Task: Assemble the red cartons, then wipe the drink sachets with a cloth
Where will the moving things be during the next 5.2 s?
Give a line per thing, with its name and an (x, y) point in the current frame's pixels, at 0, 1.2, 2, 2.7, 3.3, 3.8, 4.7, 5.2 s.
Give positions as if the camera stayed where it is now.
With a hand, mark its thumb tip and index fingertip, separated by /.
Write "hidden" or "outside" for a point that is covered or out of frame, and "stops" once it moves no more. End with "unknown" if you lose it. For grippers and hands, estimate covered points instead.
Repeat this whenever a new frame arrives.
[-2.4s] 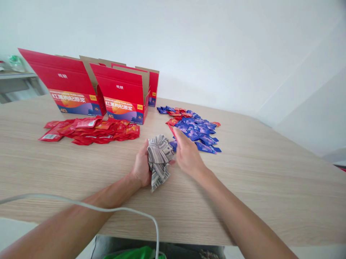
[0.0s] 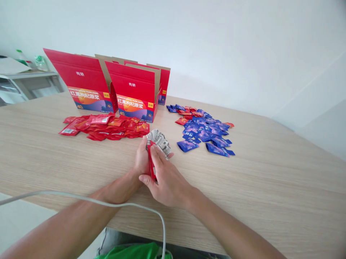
grey striped cloth: (160, 143) (173, 167) (175, 164) (174, 166) (171, 149) (169, 143) (163, 163) (168, 142)
red drink sachet: (182, 122) (182, 122) (179, 120) (175, 128) (167, 140) (159, 153) (165, 130) (159, 136)
left hand: (148, 136)/(161, 141) (166, 146)/(180, 148) (169, 146)/(184, 150) (171, 145)/(186, 152) (159, 140)/(174, 142) (156, 140)/(168, 139) (157, 138)/(171, 135) (156, 139)/(167, 140)
right hand: (141, 177)/(148, 147) (154, 124)/(152, 126) (164, 125)/(170, 124) (168, 129)/(167, 130) (159, 162)/(160, 141) (143, 170)/(157, 141) (162, 147)/(161, 132) (148, 162)/(156, 139)

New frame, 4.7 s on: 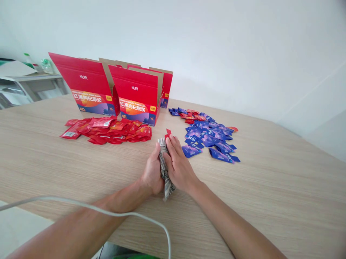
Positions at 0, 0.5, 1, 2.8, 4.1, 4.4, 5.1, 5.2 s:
grey striped cloth: (165, 169) (171, 147) (170, 175) (188, 162) (168, 143) (163, 145) (165, 164) (167, 167)
red drink sachet: (168, 135) (161, 142) (166, 142) hidden hidden hidden hidden hidden
red drink sachet: hidden hidden hidden (184, 118) (171, 151) (166, 159) (177, 150) (179, 147)
left hand: (160, 143)/(174, 140) (158, 144)/(170, 145) (162, 144)/(175, 147) (182, 155)/(195, 161) (170, 145)/(178, 141) (165, 146)/(176, 143) (156, 138)/(171, 136) (159, 140)/(173, 139)
right hand: (165, 153)/(164, 137) (150, 169)/(159, 144) (164, 147)/(158, 132) (180, 122)/(185, 119) (160, 154)/(170, 137) (152, 167)/(165, 142) (178, 152)/(180, 131) (182, 146)/(186, 132)

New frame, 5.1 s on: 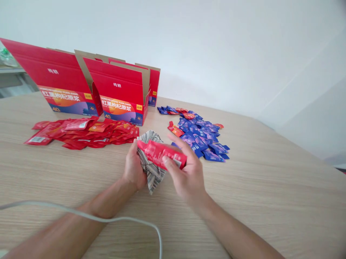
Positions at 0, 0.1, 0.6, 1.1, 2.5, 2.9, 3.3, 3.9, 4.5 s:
grey striped cloth: (152, 167) (154, 170) (165, 151) (146, 157) (158, 178) (160, 175) (163, 170) (159, 180) (158, 192)
red drink sachet: (161, 154) (164, 149) (149, 151) (163, 156) (117, 121) (96, 127) stops
red drink sachet: (176, 130) (176, 130) (176, 130) (176, 130) (176, 130) (176, 130) (173, 135) (168, 147) (175, 161)
left hand: (142, 140)/(158, 137) (145, 142)/(160, 140) (142, 144)/(162, 143) (130, 137)/(153, 132) (151, 149)/(164, 151) (153, 151)/(165, 152) (155, 150)/(168, 152) (168, 154)/(170, 150) (182, 170)/(176, 167)
right hand: (163, 155)/(166, 131) (168, 148)/(173, 132) (138, 178)/(144, 147) (164, 164)/(160, 135) (120, 119)/(123, 118) (137, 126)/(137, 126) unknown

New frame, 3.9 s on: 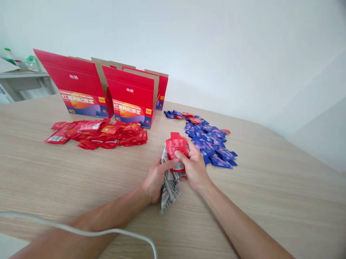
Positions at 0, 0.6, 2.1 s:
grey striped cloth: (169, 183) (169, 195) (159, 151)
red drink sachet: (177, 150) (184, 166) (150, 180)
left hand: (178, 158)/(179, 154) (194, 174)/(186, 171) (150, 144)/(158, 148)
right hand: (174, 149)/(178, 136) (181, 150)/(180, 147) (137, 189)/(146, 153)

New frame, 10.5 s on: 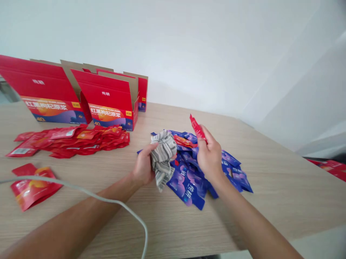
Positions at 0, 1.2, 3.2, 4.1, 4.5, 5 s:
grey striped cloth: (163, 155) (134, 145) (146, 152) (135, 144) (137, 145) (141, 146)
red drink sachet: (197, 128) (149, 145) (67, 169) stops
red drink sachet: (184, 142) (184, 142) (175, 141) (136, 142) (136, 137) (138, 153)
left hand: (160, 145)/(170, 143) (126, 133)/(143, 129) (134, 137)/(147, 133) (137, 142)/(150, 136) unknown
right hand: (198, 137)/(196, 126) (147, 150)/(155, 123) (180, 141)/(184, 134) (135, 155)/(141, 139) (118, 168)/(135, 141) (125, 163)/(140, 137)

